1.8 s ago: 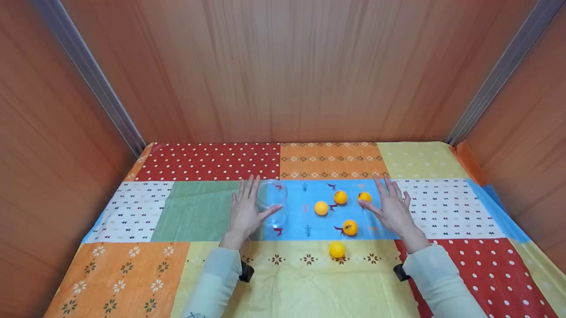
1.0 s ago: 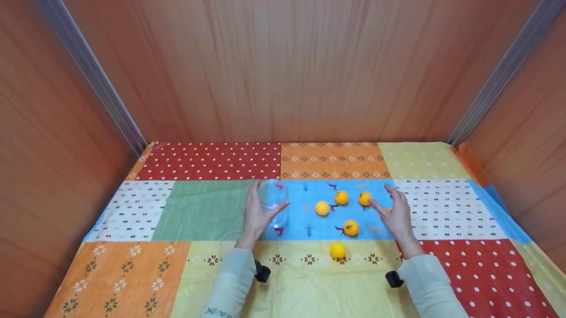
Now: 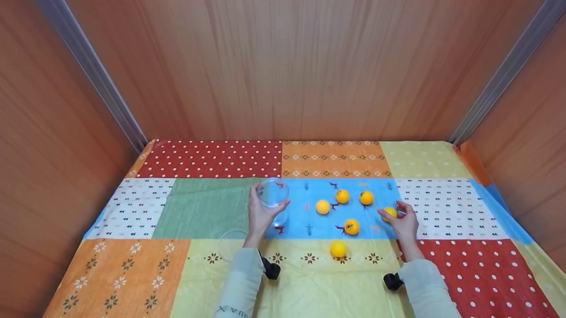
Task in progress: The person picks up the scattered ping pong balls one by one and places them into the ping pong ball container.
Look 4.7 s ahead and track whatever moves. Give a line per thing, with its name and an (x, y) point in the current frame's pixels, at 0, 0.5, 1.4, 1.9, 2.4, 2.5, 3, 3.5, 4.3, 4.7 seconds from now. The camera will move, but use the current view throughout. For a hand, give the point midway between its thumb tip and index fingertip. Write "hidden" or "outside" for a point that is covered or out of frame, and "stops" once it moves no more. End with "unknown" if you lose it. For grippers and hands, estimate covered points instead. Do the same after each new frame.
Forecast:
orange ping pong ball: (389, 214) (389, 215) (388, 215) (378, 210) (358, 205) (353, 204) (330, 196) (311, 190) (286, 185) (282, 185)
right hand: (385, 205) (386, 211) (384, 211) (373, 207) (352, 202) (347, 201) (325, 194) (306, 188) (281, 183) (276, 183)

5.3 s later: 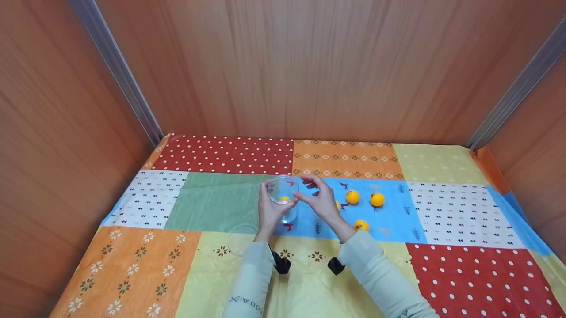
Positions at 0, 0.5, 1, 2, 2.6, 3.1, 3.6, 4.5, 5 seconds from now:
orange ping pong ball: (361, 227) (361, 227) (361, 227) (361, 227) (360, 227) (358, 224) (347, 214) (318, 198) (303, 190)
right hand: (293, 185) (309, 198) (328, 212) (352, 225) (353, 225) (350, 222) (339, 213) (311, 196) (297, 188)

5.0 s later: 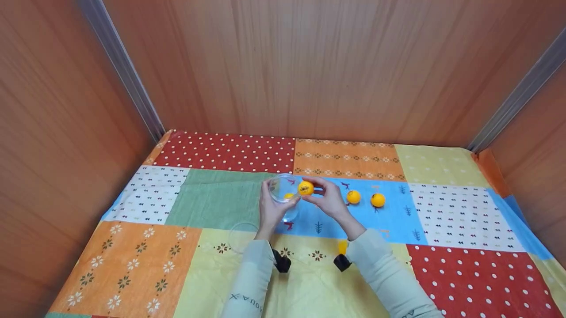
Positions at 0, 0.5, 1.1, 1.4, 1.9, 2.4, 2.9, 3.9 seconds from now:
orange ping pong ball: (305, 189) (293, 182) hidden hidden hidden hidden hidden hidden
right hand: (299, 187) (287, 181) (292, 180) (301, 185) (320, 201) (333, 217) (340, 229) (340, 247)

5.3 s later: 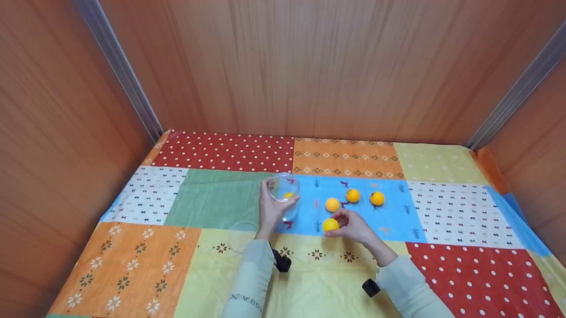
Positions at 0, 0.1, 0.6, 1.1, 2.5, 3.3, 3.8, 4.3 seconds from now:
orange ping pong ball: (331, 226) (328, 223) (315, 207) (302, 191) (291, 208) stops
right hand: (324, 228) (321, 225) (307, 208) (295, 192) (299, 181) (317, 194) (322, 201) (326, 204)

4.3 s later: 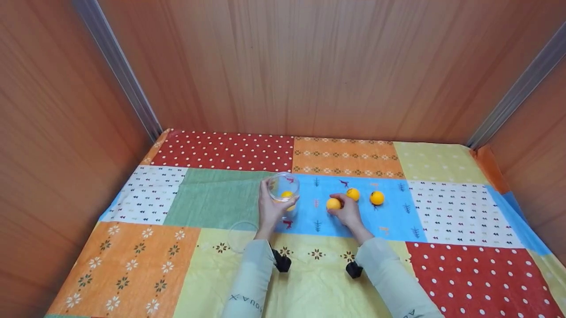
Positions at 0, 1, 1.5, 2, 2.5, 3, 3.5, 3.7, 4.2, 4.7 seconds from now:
orange ping pong ball: (333, 205) (327, 199) (313, 192) (301, 183) (293, 180) (287, 178) (278, 191) stops
right hand: (326, 203) (319, 197) (306, 190) (294, 180) (285, 178) (281, 176) (288, 172) (297, 170) (325, 173) (349, 179)

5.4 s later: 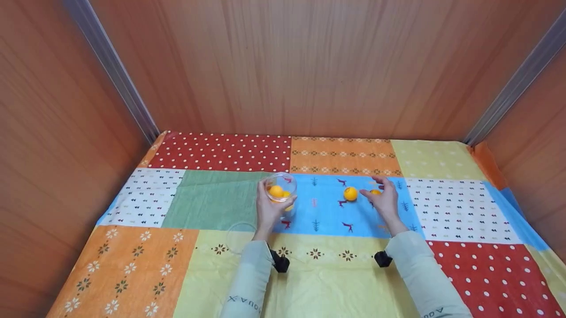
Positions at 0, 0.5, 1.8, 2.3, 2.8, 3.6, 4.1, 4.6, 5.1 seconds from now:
orange ping pong ball: (375, 194) (375, 194) (375, 197) (373, 197) (363, 196) (336, 190) (317, 185) (299, 183) (289, 180)
right hand: (364, 184) (368, 189) (372, 196) (370, 196) (359, 194) (332, 189) (314, 185) (295, 182) (285, 179)

